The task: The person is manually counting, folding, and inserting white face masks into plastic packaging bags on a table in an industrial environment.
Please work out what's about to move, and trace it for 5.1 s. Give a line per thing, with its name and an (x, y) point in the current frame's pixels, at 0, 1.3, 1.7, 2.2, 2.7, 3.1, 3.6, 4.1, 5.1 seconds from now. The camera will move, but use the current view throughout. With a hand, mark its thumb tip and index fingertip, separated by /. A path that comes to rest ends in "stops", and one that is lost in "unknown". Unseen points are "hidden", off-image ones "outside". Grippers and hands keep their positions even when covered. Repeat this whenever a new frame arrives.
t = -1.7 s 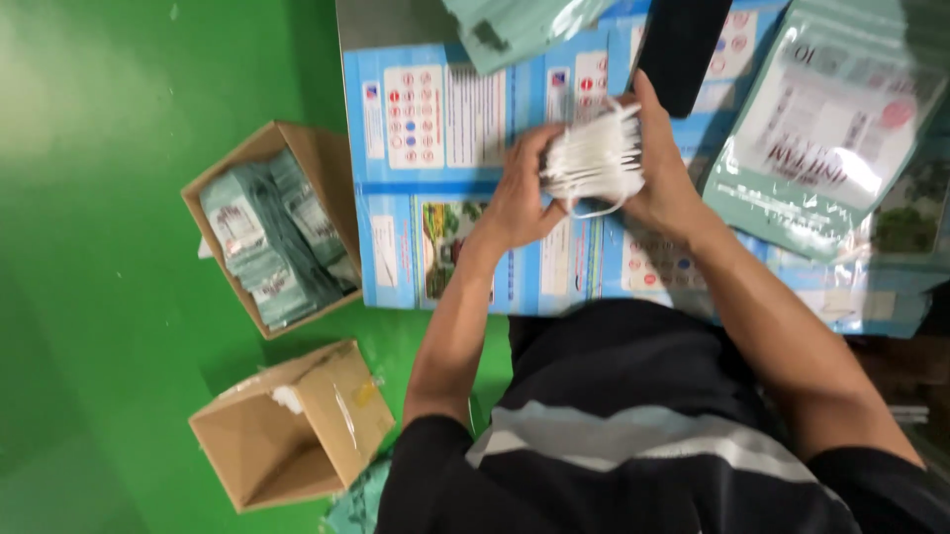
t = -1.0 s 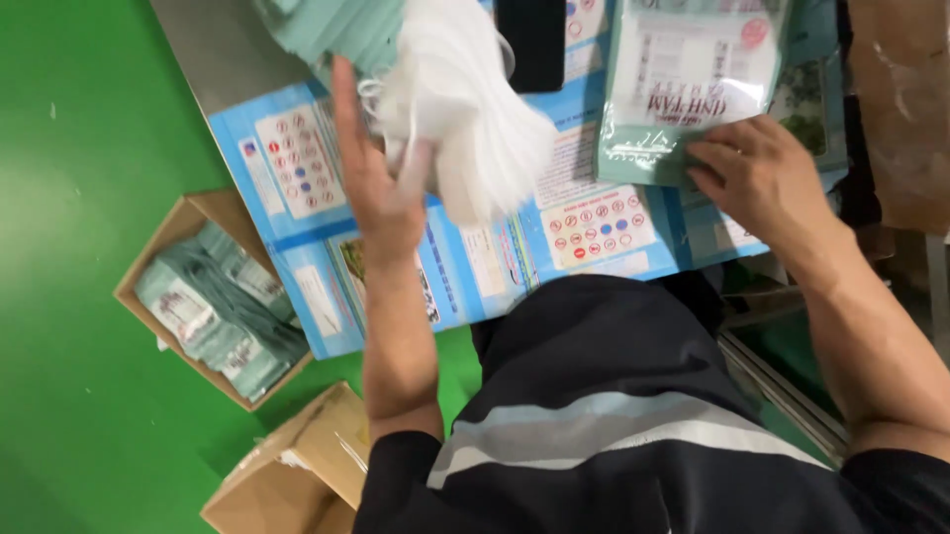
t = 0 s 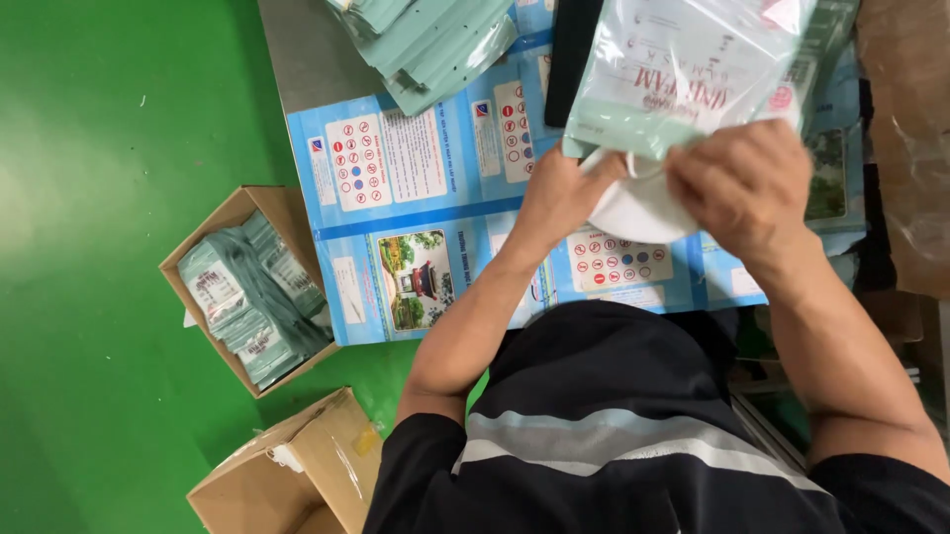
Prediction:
stack of white face masks: (653, 185) (681, 158) hidden hidden hidden hidden hidden hidden hidden
green printed plastic mask bag: (686, 67) (684, 156) (659, 222) (665, 244) (670, 239) (653, 245) (648, 248) (666, 244) hidden
left hand: (626, 159)/(611, 139) (569, 154)/(574, 146) (639, 230)/(618, 181) (634, 240)/(625, 225) (613, 230)/(622, 218) (627, 238)/(625, 223) (629, 240)/(627, 224) (610, 226)/(609, 217) (452, 368)/(454, 355)
right hand: (672, 155)/(684, 156) (608, 284)/(604, 265) (678, 224)/(694, 212) (676, 242)/(676, 222) (701, 233)/(694, 208) (677, 240)/(676, 221) (654, 243)/(661, 222) (707, 224)/(712, 213) unknown

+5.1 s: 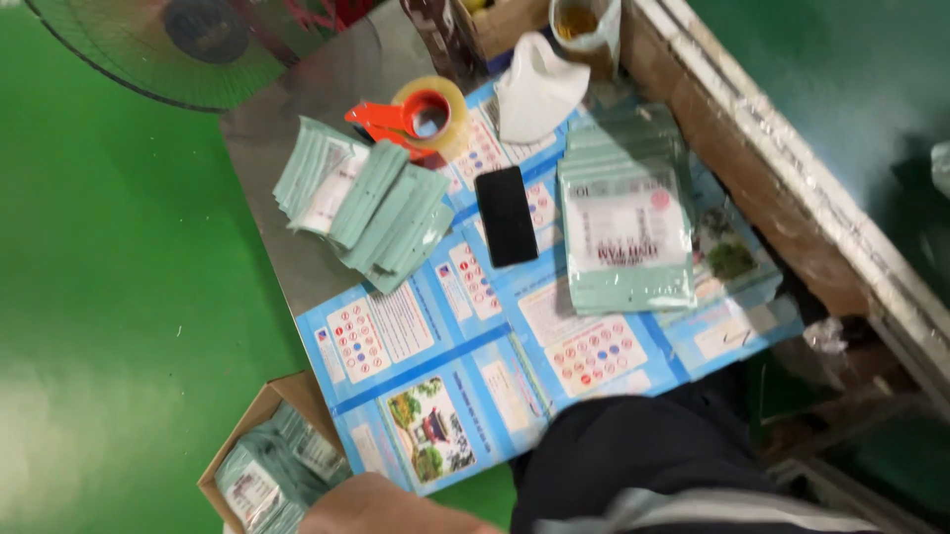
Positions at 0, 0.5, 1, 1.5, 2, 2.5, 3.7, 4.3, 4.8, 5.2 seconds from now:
stack of white face masks: hidden hidden outside (851, 18) (548, 292) (490, 309) (453, 308) (598, 310) (605, 315) (610, 308)
green printed plastic mask bag: (626, 234) (626, 234) (626, 234) (626, 234) (626, 234) (626, 234) (619, 246) (601, 243) (595, 231) (614, 225)
left hand: (484, 522)/(482, 506) (557, 294)/(550, 285) (549, 293)/(539, 276) (562, 282)/(544, 261) (528, 299)/(517, 271) (503, 344)/(454, 301) (448, 332)/(397, 304) (571, 320)/(512, 271) (576, 304)/(566, 294) (576, 308)/(563, 289)

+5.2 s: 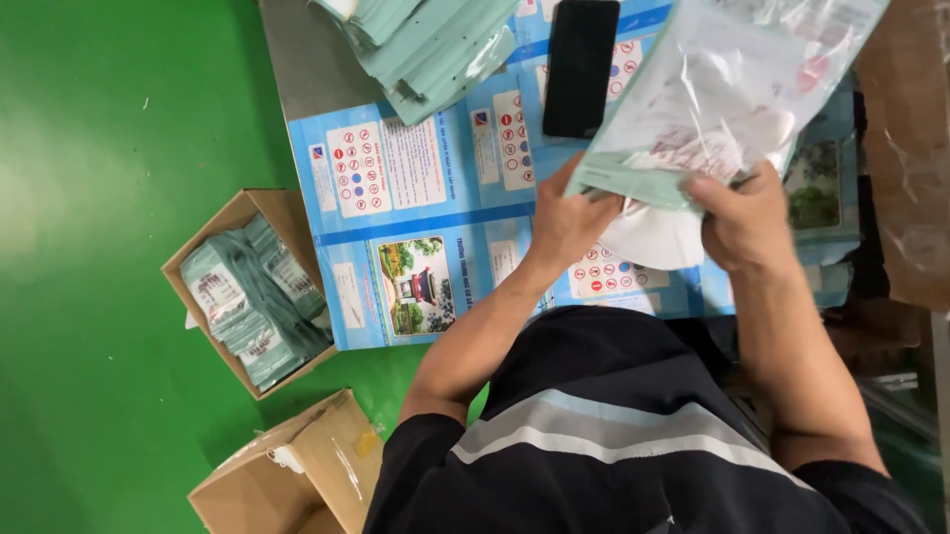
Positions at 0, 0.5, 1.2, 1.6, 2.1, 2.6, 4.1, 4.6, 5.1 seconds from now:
stack of white face masks: (668, 200) (685, 148) hidden hidden hidden hidden hidden hidden hidden
green printed plastic mask bag: (727, 92) (720, 88) (680, 203) (676, 232) (677, 223) (688, 223) hidden hidden hidden
left hand: (625, 188)/(617, 161) (602, 172)/(618, 176) (658, 229)/(647, 200) (647, 223)/(644, 205) (652, 217)/(650, 202) (640, 211)/(635, 196) (541, 148)/(529, 128) (538, 127)/(520, 101) (541, 141)/(527, 116)
right hand: (705, 176)/(714, 126) (657, 178)/(667, 134) (695, 213)/(723, 179) (683, 220)/(699, 207) (689, 210)/(705, 199) (712, 205)/(728, 202) unknown

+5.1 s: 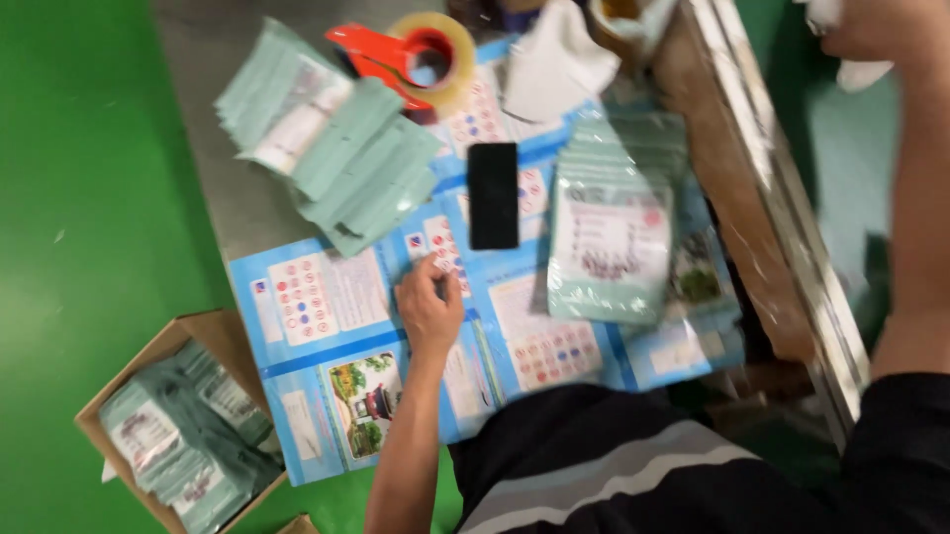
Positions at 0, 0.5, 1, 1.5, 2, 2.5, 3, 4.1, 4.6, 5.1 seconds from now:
stack of white face masks: (849, 37) (553, 198) (467, 295) (452, 305) (439, 314) (440, 310) (431, 324) (568, 324) (579, 321) (607, 263)
green printed plastic mask bag: (612, 240) (612, 240) (612, 240) (612, 240) (612, 240) (612, 240) (600, 254) (588, 227) (611, 239) (605, 247)
left hand: (452, 274)/(436, 255) (541, 293)/(491, 248) (456, 321)/(419, 270) (464, 329)/(399, 277) (442, 333)/(402, 287) (448, 336)/(408, 288) (419, 314)/(366, 259) (547, 305)/(533, 288) (534, 311)/(528, 286) (509, 296)/(540, 285)
right hand: (847, 40)/(867, 20) (616, 229)/(586, 200) (502, 339)/(480, 236) (492, 323)/(475, 240) (451, 370)/(450, 254) (445, 352)/(457, 253) (585, 326)/(583, 305) (584, 298)/(592, 303) (593, 297)/(600, 255) (557, 326)/(557, 287)

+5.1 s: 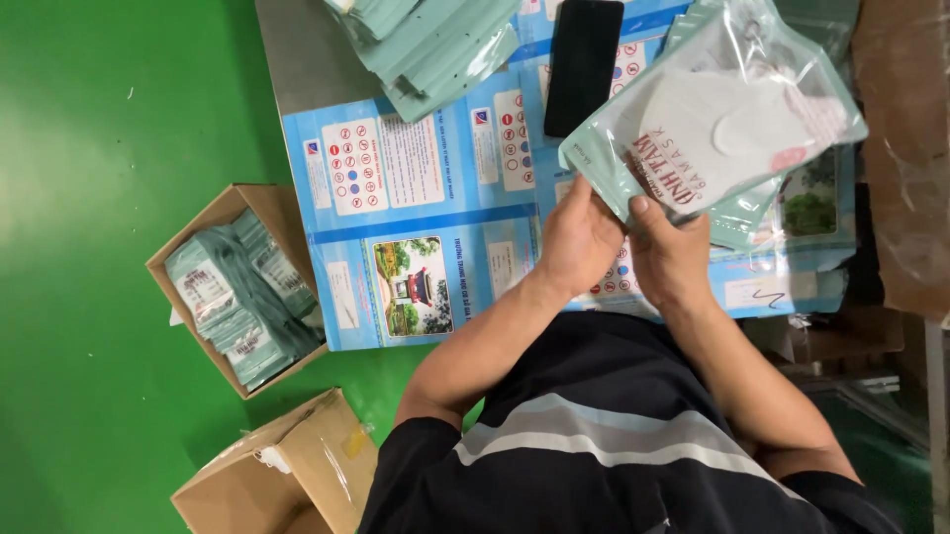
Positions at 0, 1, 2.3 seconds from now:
green printed plastic mask bag: (712, 119) (671, 207) (678, 220)
left hand: (583, 168)/(622, 160) (652, 231)/(624, 159) (623, 209)/(619, 195)
right hand: (640, 199)/(646, 158) (707, 191)/(720, 173) (718, 185)/(734, 199)

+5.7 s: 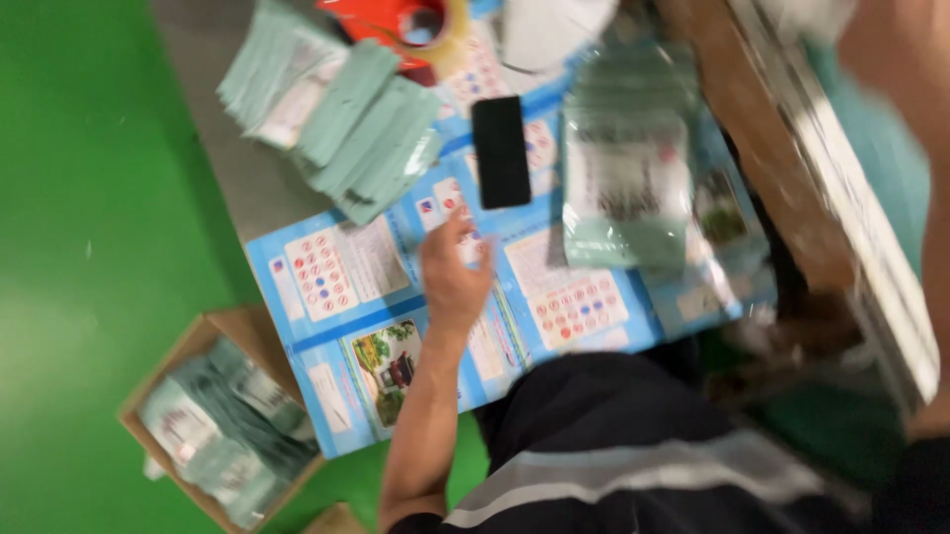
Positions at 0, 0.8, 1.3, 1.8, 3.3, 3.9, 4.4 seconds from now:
stack of white face masks: (813, 18) (468, 250) (467, 261) (450, 265) (539, 231) (552, 263) (559, 225)
green printed plastic mask bag: (626, 185) (626, 185) (626, 185) (626, 185) (547, 156) (564, 172) (603, 135)
left hand: (493, 239)/(464, 210) (487, 292)/(430, 232) (482, 292)/(408, 238) (472, 292)/(415, 243) (481, 244)/(480, 202) (528, 254)/(518, 244) (519, 262)/(519, 247)
right hand: (902, 83)/(877, 58) (516, 308)/(481, 189) (498, 297)/(467, 204) (457, 313)/(440, 227) (559, 226)/(561, 218) (549, 254)/(555, 248) (571, 208)/(575, 171)

